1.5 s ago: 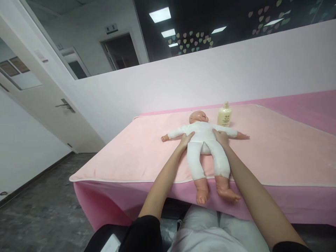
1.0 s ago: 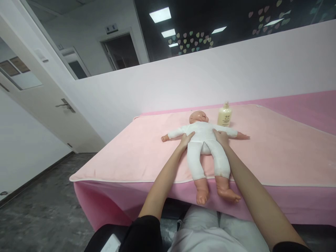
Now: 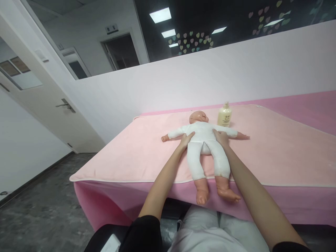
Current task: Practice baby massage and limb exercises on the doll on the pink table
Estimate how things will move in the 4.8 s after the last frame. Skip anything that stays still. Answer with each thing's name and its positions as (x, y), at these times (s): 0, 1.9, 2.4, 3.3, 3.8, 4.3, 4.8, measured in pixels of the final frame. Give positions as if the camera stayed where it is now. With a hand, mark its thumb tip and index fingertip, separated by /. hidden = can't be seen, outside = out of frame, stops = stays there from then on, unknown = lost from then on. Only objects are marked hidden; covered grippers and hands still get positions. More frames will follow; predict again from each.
baby doll with white cloth body: (203, 139) (203, 139) (203, 139) (199, 143) stops
right hand: (213, 130)/(214, 137) (213, 130)/(214, 137) (213, 122)/(215, 127) (197, 114)/(198, 112) stops

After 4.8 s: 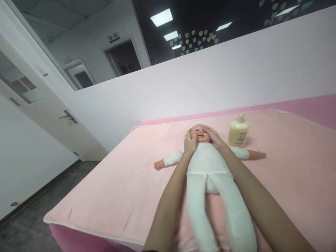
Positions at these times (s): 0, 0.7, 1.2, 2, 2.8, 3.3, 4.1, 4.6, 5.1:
left hand: (195, 133)/(192, 129) (198, 133)/(193, 128) (197, 134)/(192, 129) (199, 129)/(201, 124) stops

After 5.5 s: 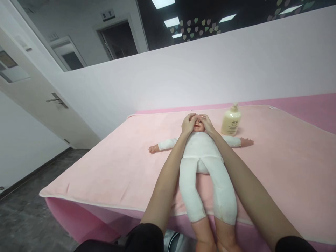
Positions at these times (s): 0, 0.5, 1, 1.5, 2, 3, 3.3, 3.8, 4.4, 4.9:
left hand: (195, 117)/(197, 114) (193, 117)/(197, 114) (186, 122)/(187, 118) (195, 126)/(188, 117) (193, 125)/(188, 117) (188, 122)/(186, 118) (195, 128)/(186, 118) (189, 123)/(186, 118) (195, 127)/(187, 118) (192, 124)/(187, 117)
right hand: (200, 117)/(200, 115) (200, 117)/(198, 115) (197, 126)/(202, 119) (197, 128)/(202, 119) (201, 124)/(201, 120) (201, 124)/(200, 119) (197, 128)/(201, 119) (199, 126)/(200, 118) (197, 127)/(202, 119) (203, 122)/(201, 119)

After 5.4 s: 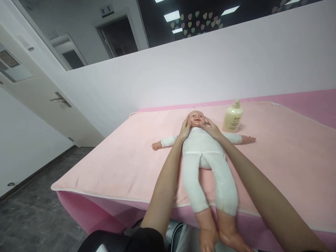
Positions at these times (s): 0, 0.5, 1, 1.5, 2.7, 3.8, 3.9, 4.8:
left hand: (191, 120)/(189, 115) (195, 122)/(189, 115) (187, 121)/(184, 116) (222, 109)/(223, 103) (210, 130)/(217, 136) (194, 136)/(197, 132) stops
right hand: (199, 124)/(203, 116) (201, 122)/(203, 115) (206, 122)/(203, 118) (254, 94)/(250, 87) (237, 103)/(230, 95) (208, 147)/(206, 153) (205, 150)/(202, 155) (204, 139)/(205, 131)

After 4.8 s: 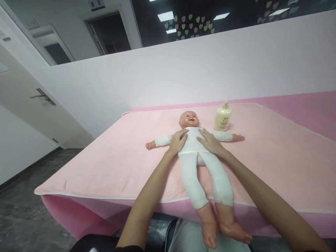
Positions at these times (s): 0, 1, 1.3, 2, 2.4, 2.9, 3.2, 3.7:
left hand: (187, 135)/(189, 131) (203, 146)/(205, 142) (197, 140)/(194, 131) (187, 135)/(188, 129) (188, 135)/(189, 129) (188, 135)/(189, 130) (193, 145)/(199, 148) (201, 144)/(206, 141)
right hand: (197, 138)/(197, 130) (204, 135)/(199, 130) (203, 136)/(199, 130) (194, 149)/(191, 151) (192, 146)/(188, 140) (198, 137)/(196, 131) (203, 135)/(198, 131) (203, 136)/(199, 131)

